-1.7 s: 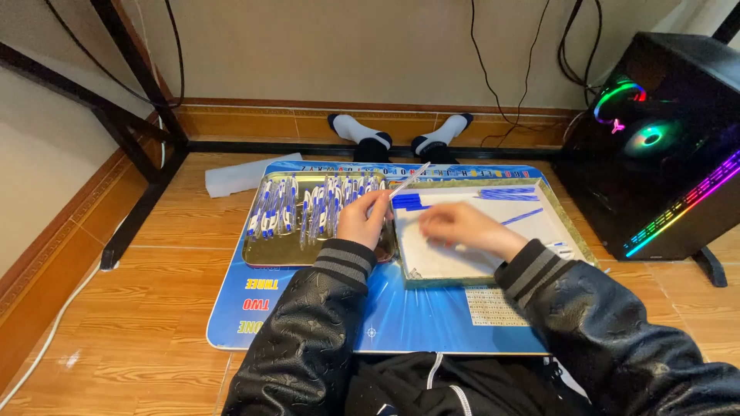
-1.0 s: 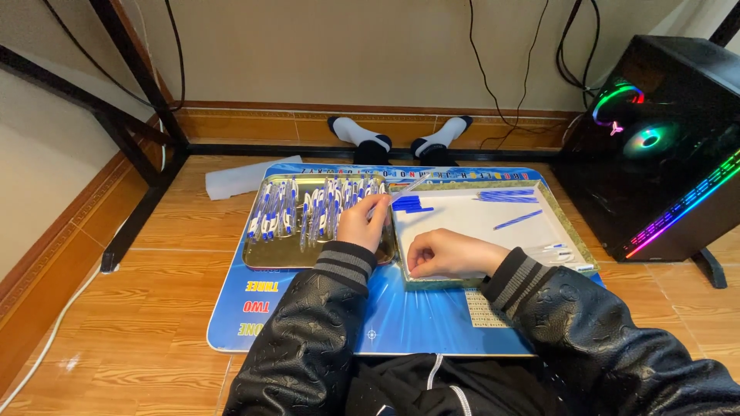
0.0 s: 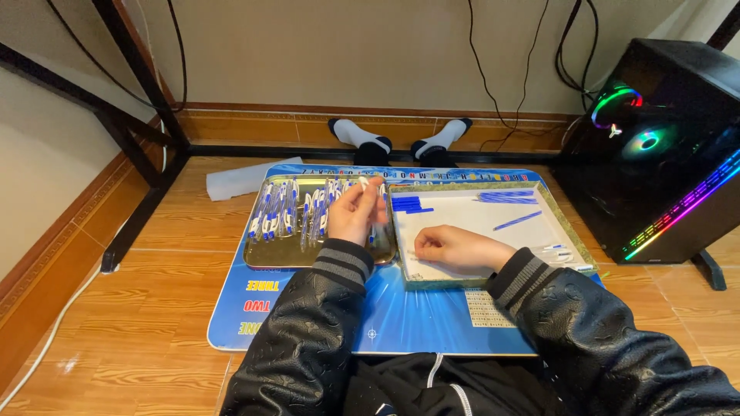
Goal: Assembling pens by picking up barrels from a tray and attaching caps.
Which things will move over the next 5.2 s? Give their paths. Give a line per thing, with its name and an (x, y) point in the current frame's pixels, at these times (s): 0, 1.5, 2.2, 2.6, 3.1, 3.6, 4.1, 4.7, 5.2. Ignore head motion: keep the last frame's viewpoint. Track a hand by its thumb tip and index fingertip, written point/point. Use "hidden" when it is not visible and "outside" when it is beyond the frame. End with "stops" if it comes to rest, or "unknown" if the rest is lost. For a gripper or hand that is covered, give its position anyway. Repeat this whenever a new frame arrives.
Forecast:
clear pen barrel with white clip: (371, 194) (403, 225) (397, 221) (393, 218) (392, 218) (391, 217) (395, 216) (402, 219) (409, 221)
blue ink refill: hidden hidden hidden hidden (497, 194) (487, 189) (430, 208) (424, 216) hidden
left hand: (370, 185)/(379, 181) (415, 226)/(417, 220) (412, 218)/(415, 216) (407, 212)/(408, 209) (409, 211)/(408, 210) (408, 213)/(407, 209) (409, 214)/(412, 209) (411, 219)/(413, 213) (419, 222)/(417, 215)
right hand: (419, 252)/(421, 259) (426, 222)/(422, 220) (435, 211)/(431, 208) (490, 205)/(491, 191) (500, 199)/(503, 199) (479, 197)/(483, 190) (437, 210)/(431, 210) (437, 217)/(430, 216) (416, 188)/(414, 202)

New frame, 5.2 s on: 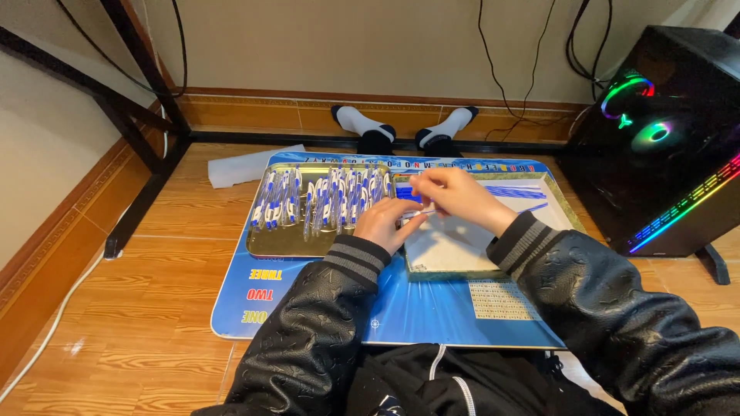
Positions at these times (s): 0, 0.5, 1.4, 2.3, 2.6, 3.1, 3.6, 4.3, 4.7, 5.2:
clear pen barrel with white clip: (412, 215) (402, 208) stops
left hand: (421, 217)/(419, 210) (414, 208)/(411, 201) (414, 210)/(411, 203) (407, 206)/(407, 199) (411, 208)/(409, 202) (410, 204)/(407, 201) (405, 204)/(405, 199) (410, 208)/(408, 202) stops
right hand: (419, 182)/(417, 196) (420, 212)/(419, 197) (420, 206)/(422, 198) (418, 203)/(410, 209) (421, 201)/(418, 198) (430, 192)/(423, 191) (429, 192)/(430, 184) (429, 191)/(432, 193) (422, 197)/(421, 199) (424, 194)/(415, 207)

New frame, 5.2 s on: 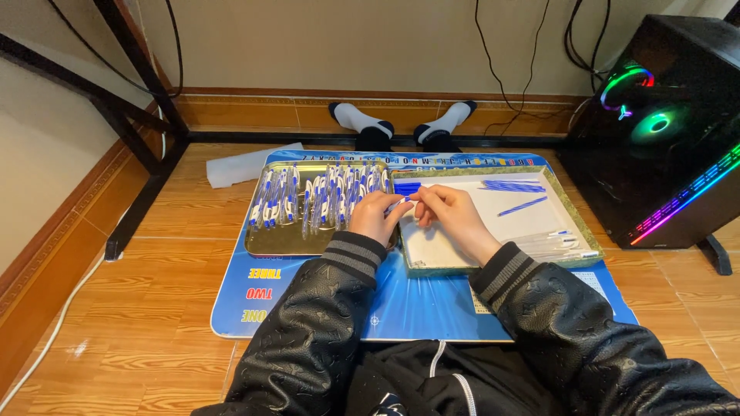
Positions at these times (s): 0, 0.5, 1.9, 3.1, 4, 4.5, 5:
clear pen barrel with white clip: (397, 205) (399, 203) (398, 196) (380, 184) hidden hidden hidden
blue pen cap: (407, 199) (404, 201) hidden (387, 178) hidden hidden hidden
left hand: (411, 205)/(402, 200) (412, 207)/(403, 202) (408, 197)/(400, 196) (390, 188)/(383, 175) (368, 207)/(367, 196) stops

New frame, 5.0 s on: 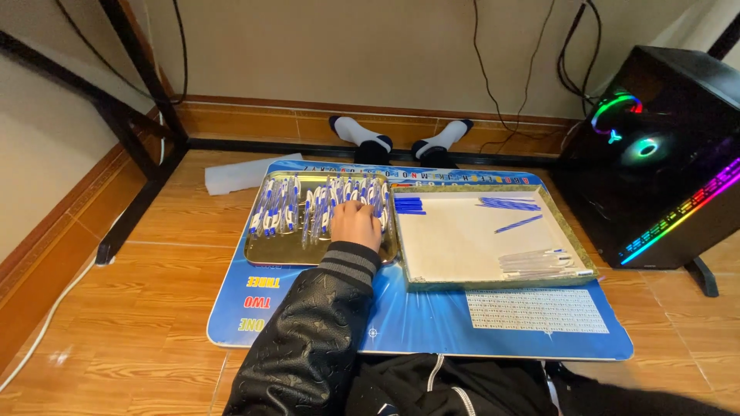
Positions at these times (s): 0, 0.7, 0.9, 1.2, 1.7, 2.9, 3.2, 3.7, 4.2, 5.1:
clear pen barrel with white clip: hidden (526, 258) (523, 258) (506, 208) (427, 192) (398, 177) (395, 181) (364, 204) (387, 194) (399, 230)
left hand: (372, 218)/(371, 211) (372, 218)/(371, 211) (372, 219)/(370, 213) (383, 215)/(386, 207) (395, 202)/(395, 192) (375, 192)/(369, 185) (356, 181)/(356, 179) (334, 175)/(347, 177) (392, 199)/(396, 190) (414, 229)/(417, 222)
right hand: (719, 39)/(699, 58) (528, 264)/(520, 255) (526, 266)/(522, 261) (493, 220)/(492, 221) (434, 239)/(427, 224) (408, 285)/(410, 279) (413, 259)/(416, 254) (427, 224)/(431, 220) (425, 223)/(427, 226) (423, 226)/(419, 228)

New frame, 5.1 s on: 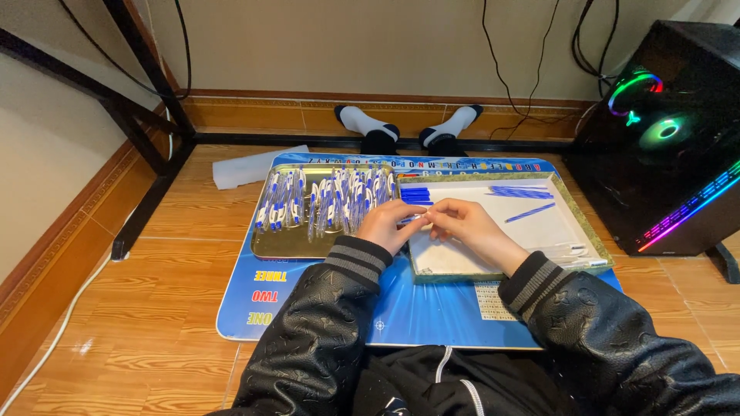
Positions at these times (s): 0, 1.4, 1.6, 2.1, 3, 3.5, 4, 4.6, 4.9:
blue ink refill: hidden (502, 193) (497, 187) (459, 178) (434, 209) (439, 192) hidden hidden hidden
right hand: (431, 215)/(427, 217) (509, 198)/(505, 196) (503, 183)/(502, 179) (466, 185)/(454, 171) (444, 212)/(434, 208) (457, 177)/(448, 181) (431, 211)/(425, 193) (415, 202)/(414, 194) (417, 200)/(422, 193)

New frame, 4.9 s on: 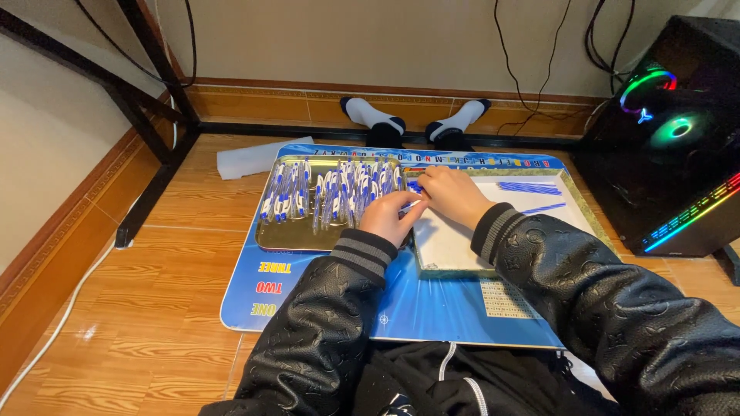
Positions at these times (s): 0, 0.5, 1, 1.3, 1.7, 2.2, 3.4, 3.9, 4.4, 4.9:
clear pen barrel with white clip: (407, 208) (404, 204) (406, 209) (407, 209) (411, 209) (407, 206) (411, 207) (412, 198) (417, 199) (424, 199)
blue pen cap: (417, 188) (424, 191) (441, 200) (440, 198) (441, 197) (429, 195) (428, 199) (426, 199) (432, 197) (439, 199)
right hand: (421, 194)/(426, 187) (433, 193)/(427, 190) (429, 204)/(425, 202) (433, 194)/(426, 197) (433, 195)/(428, 195) (440, 186)/(434, 190) (435, 200)/(431, 195) (434, 199)/(426, 198) (442, 190)/(431, 193) (444, 189)/(432, 194)

